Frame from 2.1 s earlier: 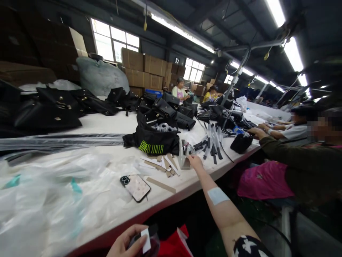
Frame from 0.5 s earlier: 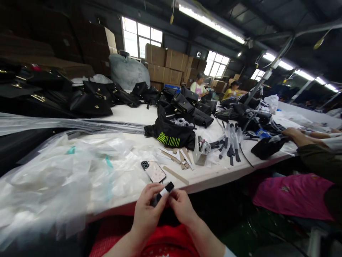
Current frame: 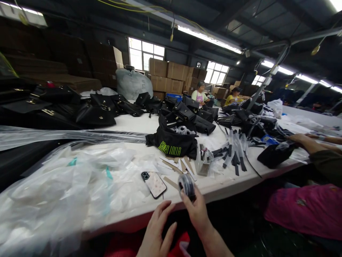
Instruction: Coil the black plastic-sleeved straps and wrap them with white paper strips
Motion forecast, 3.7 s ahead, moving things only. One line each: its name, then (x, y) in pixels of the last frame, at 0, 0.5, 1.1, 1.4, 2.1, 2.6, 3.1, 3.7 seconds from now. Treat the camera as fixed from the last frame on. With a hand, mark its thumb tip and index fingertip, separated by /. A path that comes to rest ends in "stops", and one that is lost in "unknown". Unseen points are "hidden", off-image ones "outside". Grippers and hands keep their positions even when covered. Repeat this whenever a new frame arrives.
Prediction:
coiled black sleeved strap with white paper band: (186, 187) (178, 134) (179, 134) (179, 134) (179, 134) hidden hidden hidden
black plastic-sleeved strap: hidden hidden hidden (104, 141) (212, 211) (203, 251) (202, 224) (207, 239)
right hand: (183, 193)/(183, 187) (175, 134)/(178, 133) (171, 162)/(169, 162) (154, 158)/(154, 162) unknown

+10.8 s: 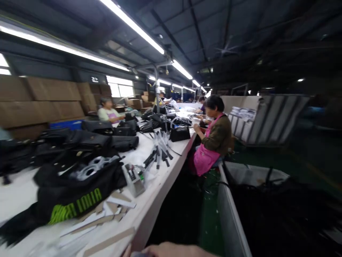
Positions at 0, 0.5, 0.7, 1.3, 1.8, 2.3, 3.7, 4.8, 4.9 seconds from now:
black plastic-sleeved strap: (142, 254) outside outside outside outside outside outside outside outside
white paper strip with brown back: (110, 242) (110, 242) (110, 242) (110, 242) (110, 242) hidden (101, 251) outside outside
right hand: outside outside outside/(124, 256) outside outside/(137, 254) outside (114, 247)/(114, 237) outside outside

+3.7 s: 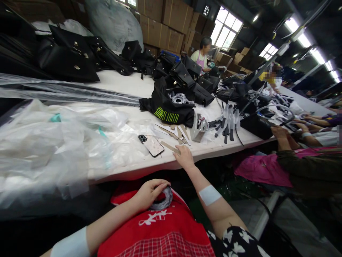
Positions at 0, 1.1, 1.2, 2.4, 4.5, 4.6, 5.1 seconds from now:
black plastic-sleeved strap: (161, 198) (163, 199) (162, 200) (172, 194) (177, 185) (175, 179) (170, 165)
white paper strip with brown back: (170, 147) (171, 199) (169, 199) (176, 183) (174, 183) (173, 179) (170, 164)
left hand: (166, 184)/(169, 186) (171, 182)/(171, 188) (170, 182)/(171, 189) (178, 194)/(172, 197) (177, 181)/(174, 183) (175, 177)/(173, 178) (171, 164)/(168, 161)
right hand: (176, 152)/(176, 147) (174, 201)/(178, 203) (170, 199)/(174, 200) (177, 182)/(174, 184) (203, 133)/(202, 135) (203, 139)/(202, 143) (177, 168)/(176, 174)

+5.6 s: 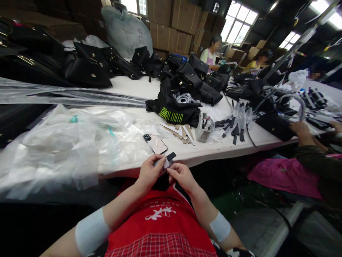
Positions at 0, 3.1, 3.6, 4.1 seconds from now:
black plastic-sleeved strap: hidden (205, 198) (189, 186) (185, 192)
left hand: (166, 159)/(165, 161) (150, 213)/(135, 220) (183, 196)/(175, 197) (178, 196)/(170, 200)
right hand: (167, 169)/(169, 174) (295, 182)/(295, 170) (209, 182)/(209, 187) (192, 186)/(195, 196)

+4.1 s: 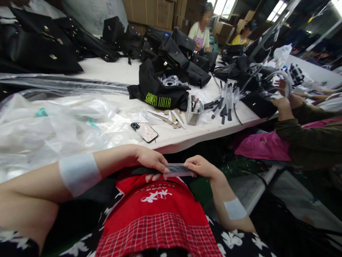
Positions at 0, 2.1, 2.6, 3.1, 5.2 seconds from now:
black plastic-sleeved strap: (177, 170) (184, 139) (192, 152) (180, 151) hidden
right hand: (183, 165)/(188, 173) (181, 161)/(182, 152) (198, 151)/(199, 148) (187, 166)/(183, 167) unknown

